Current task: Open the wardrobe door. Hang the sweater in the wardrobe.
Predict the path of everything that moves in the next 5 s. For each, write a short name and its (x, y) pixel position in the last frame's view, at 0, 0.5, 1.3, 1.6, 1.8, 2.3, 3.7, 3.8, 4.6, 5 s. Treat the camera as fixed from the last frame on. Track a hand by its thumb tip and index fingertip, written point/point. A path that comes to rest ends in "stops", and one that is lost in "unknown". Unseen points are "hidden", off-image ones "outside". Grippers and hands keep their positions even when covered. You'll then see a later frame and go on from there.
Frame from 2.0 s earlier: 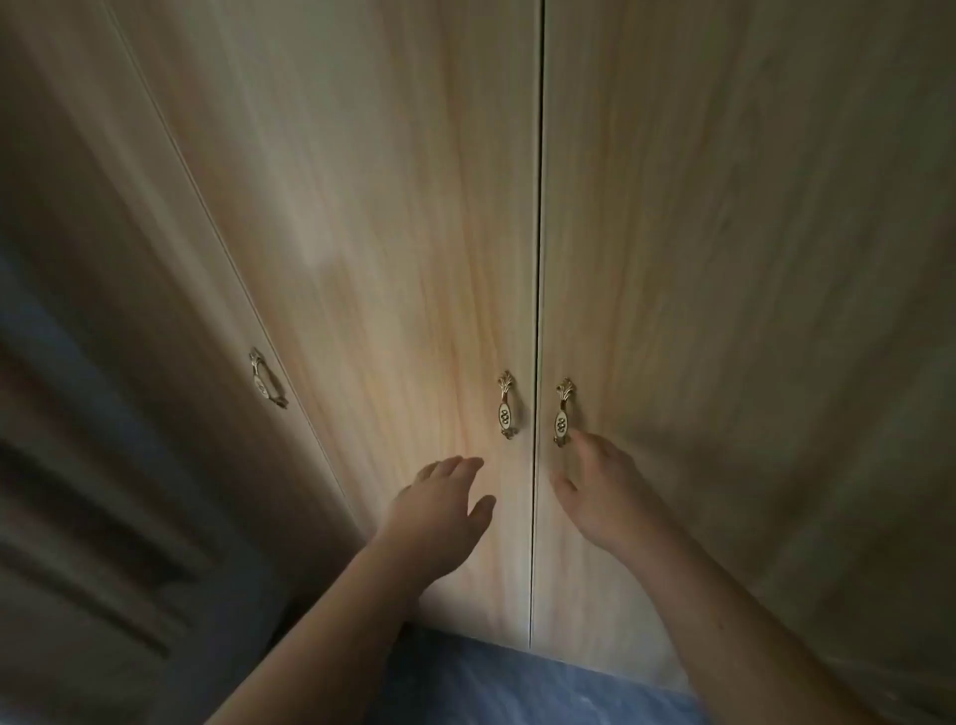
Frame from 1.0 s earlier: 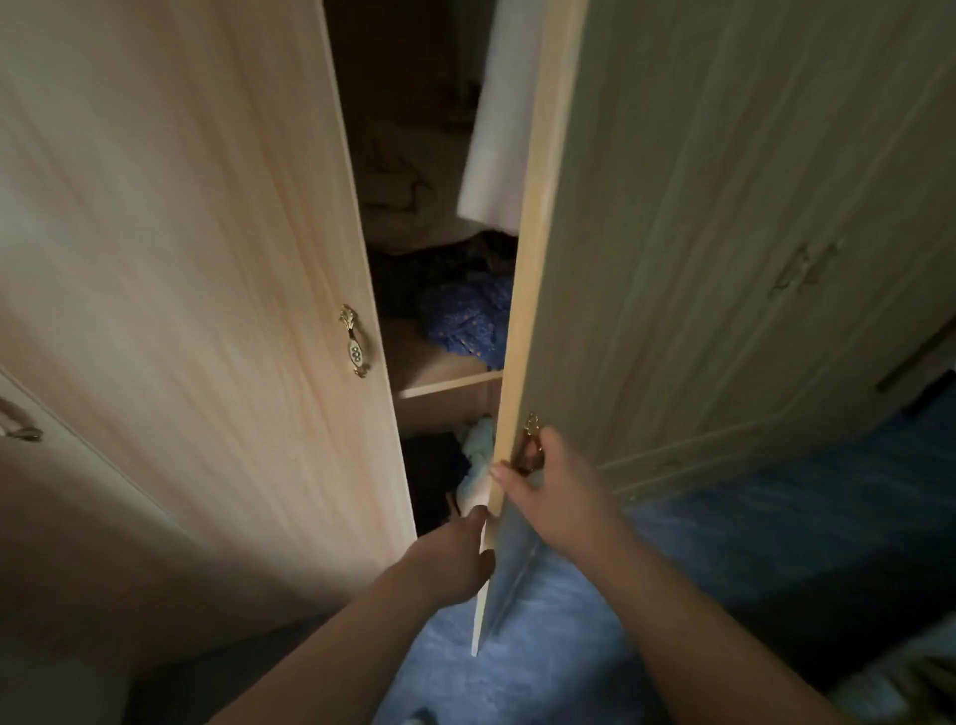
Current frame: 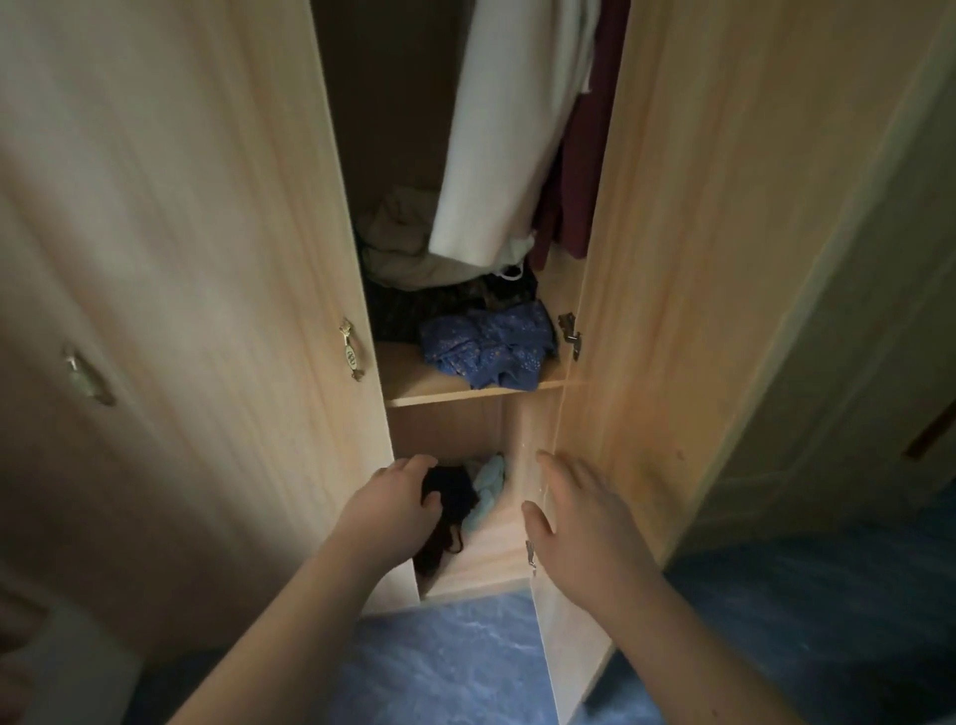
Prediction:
left-hinged wooden wardrobe door: (224, 299) (224, 299) (188, 283) outside outside outside stops
left hand: (437, 486)/(438, 453) (325, 381)/(325, 356) (318, 454)/(289, 439) (134, 541)/(120, 540) outside outside/(67, 665) unknown
right hand: (527, 497)/(539, 446) (375, 383)/(394, 349) (248, 376)/(271, 330) outside outside (201, 683)/(236, 579) unknown

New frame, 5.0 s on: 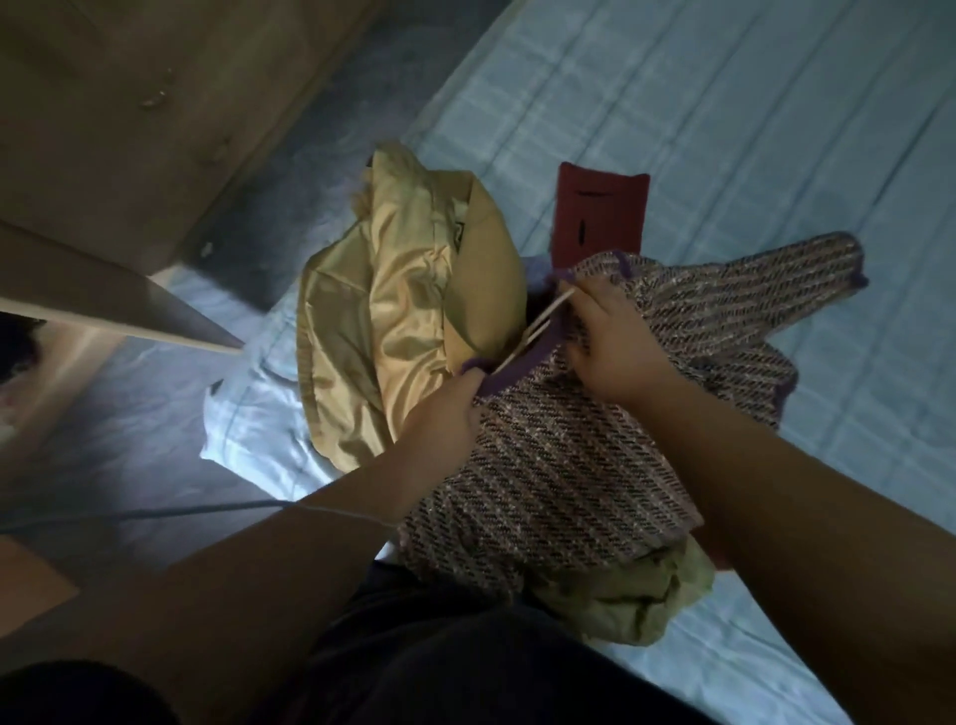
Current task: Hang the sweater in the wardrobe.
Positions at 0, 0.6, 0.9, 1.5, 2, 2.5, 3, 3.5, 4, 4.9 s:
purple-trimmed tweed jacket on a hanger: (568, 441) (588, 632) outside hidden hidden hidden hidden hidden hidden hidden
left hand: (477, 403)/(486, 378) (476, 586)/(502, 554) outside/(277, 695) unknown
right hand: (570, 344)/(566, 290) (653, 482)/(663, 456) (604, 640)/(636, 608) unknown

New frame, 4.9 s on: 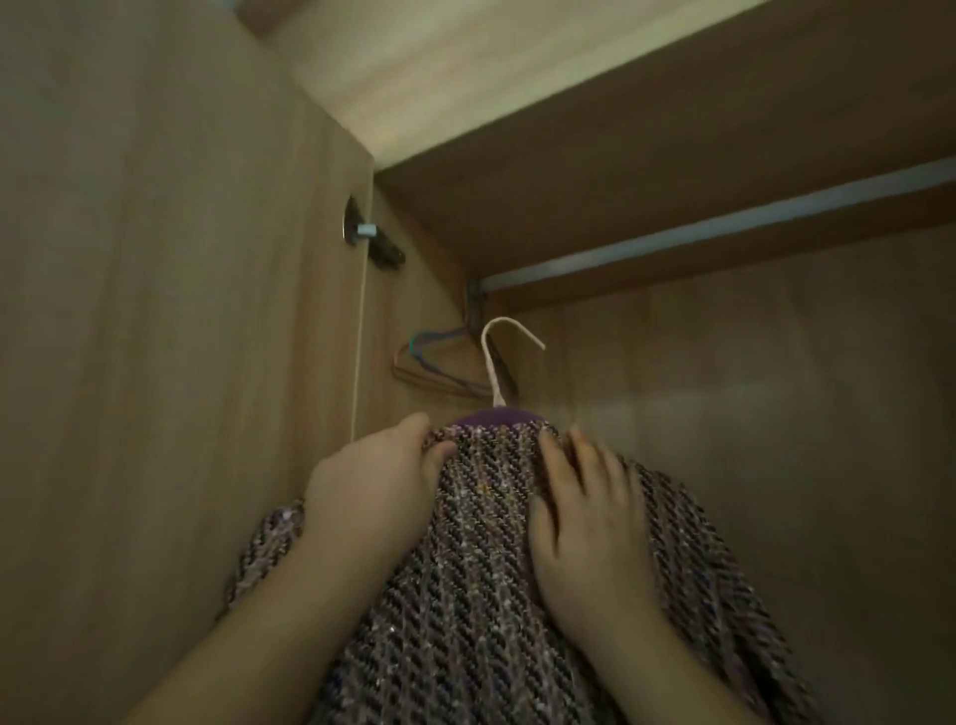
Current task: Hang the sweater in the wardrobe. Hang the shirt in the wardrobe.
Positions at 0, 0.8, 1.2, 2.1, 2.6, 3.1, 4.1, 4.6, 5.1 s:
purple-trimmed tweed jacket on a hanger: (493, 583) (495, 395) (494, 430) (460, 535) stops
left hand: (453, 437)/(420, 456) (474, 297)/(471, 304) (472, 342)/(471, 341) (506, 619)/(500, 535) unknown
right hand: (537, 494)/(546, 431) (473, 362)/(485, 329) (479, 402)/(486, 368) (563, 618)/(572, 558) unknown

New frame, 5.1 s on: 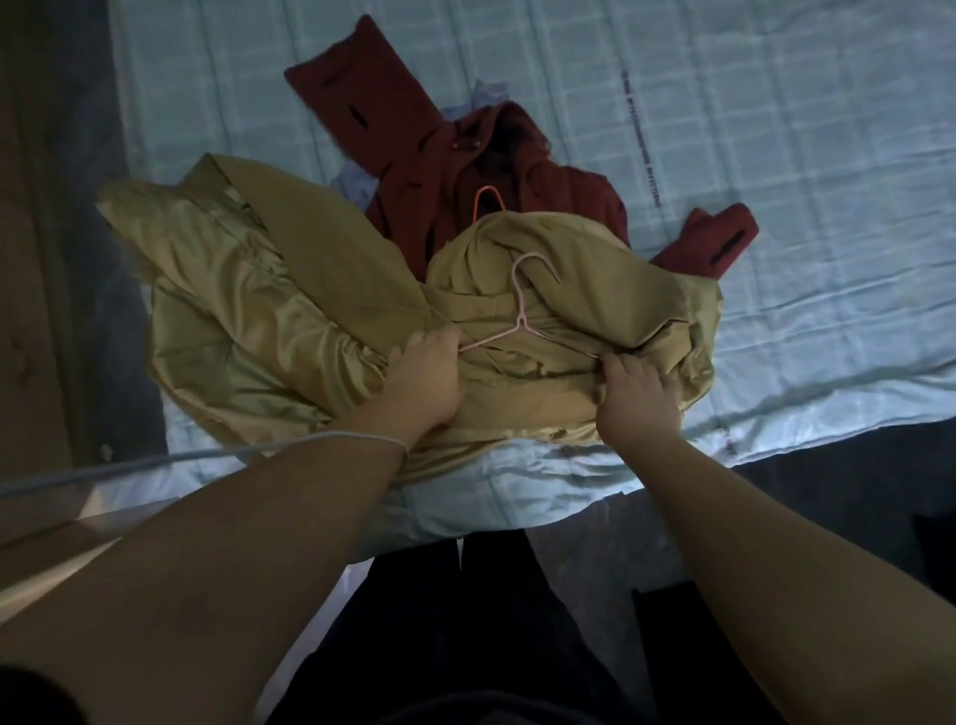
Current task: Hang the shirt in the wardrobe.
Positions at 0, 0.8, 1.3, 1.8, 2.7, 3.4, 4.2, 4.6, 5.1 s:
gold satin-lined coat on a hanger: (418, 329) (459, 393) (452, 426) hidden hidden hidden hidden hidden hidden
left hand: (457, 373)/(462, 346) (376, 397)/(407, 369) unknown
right hand: (609, 395)/(607, 361) (694, 398)/(701, 342) outside unknown

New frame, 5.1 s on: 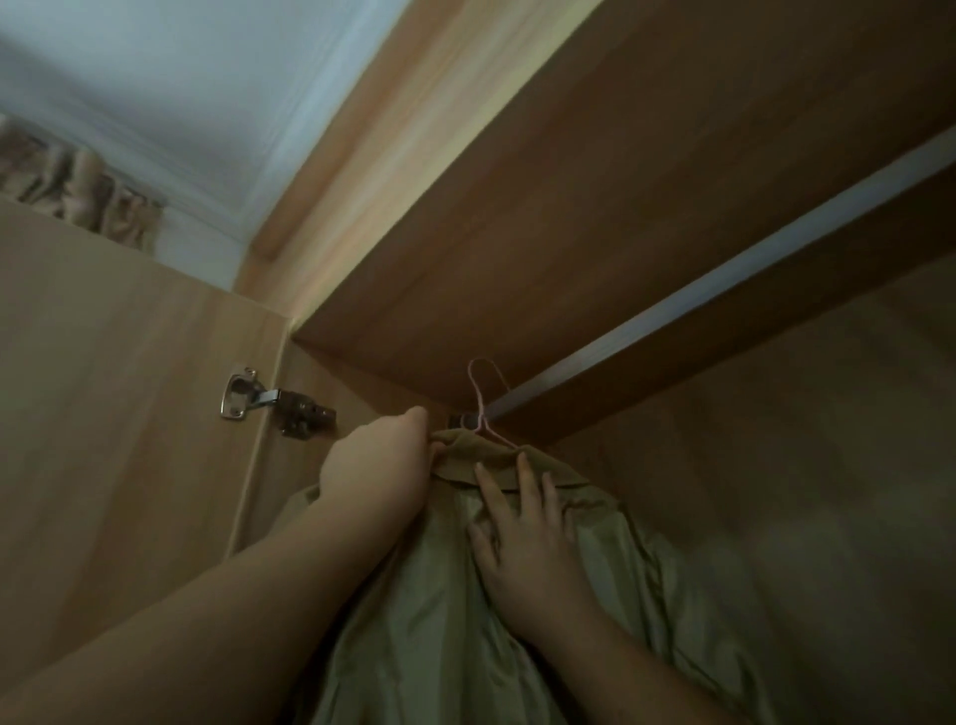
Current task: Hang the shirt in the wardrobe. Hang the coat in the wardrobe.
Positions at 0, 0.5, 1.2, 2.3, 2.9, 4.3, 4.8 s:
gold satin-lined coat on a hanger: (493, 598) (505, 643) outside hidden hidden hidden hidden
left hand: (443, 433)/(420, 445) (446, 479)/(457, 485) unknown
right hand: (476, 523)/(484, 460) (497, 553)/(496, 501) unknown

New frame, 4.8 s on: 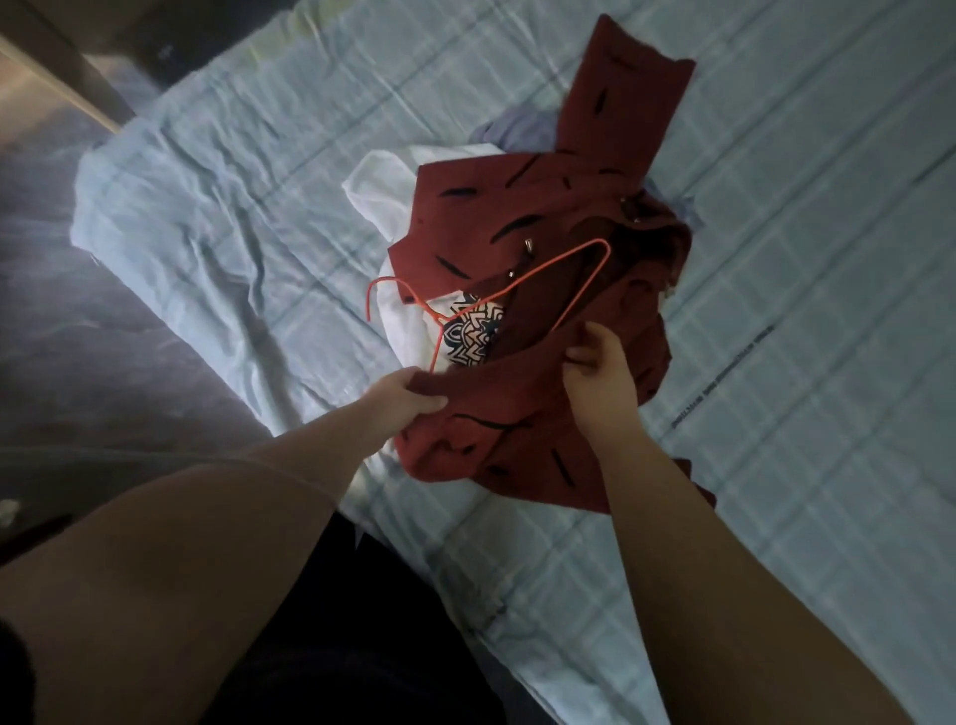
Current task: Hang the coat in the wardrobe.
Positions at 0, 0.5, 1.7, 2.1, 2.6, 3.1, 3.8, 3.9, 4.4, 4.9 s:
red sweater with black dashes on a hanger: (545, 314) (519, 326) (378, 30) outside outside outside hidden hidden hidden hidden
left hand: (445, 405)/(443, 390) (417, 305)/(416, 311) unknown
right hand: (567, 370)/(580, 327) (573, 335)/(577, 272) outside outside unknown

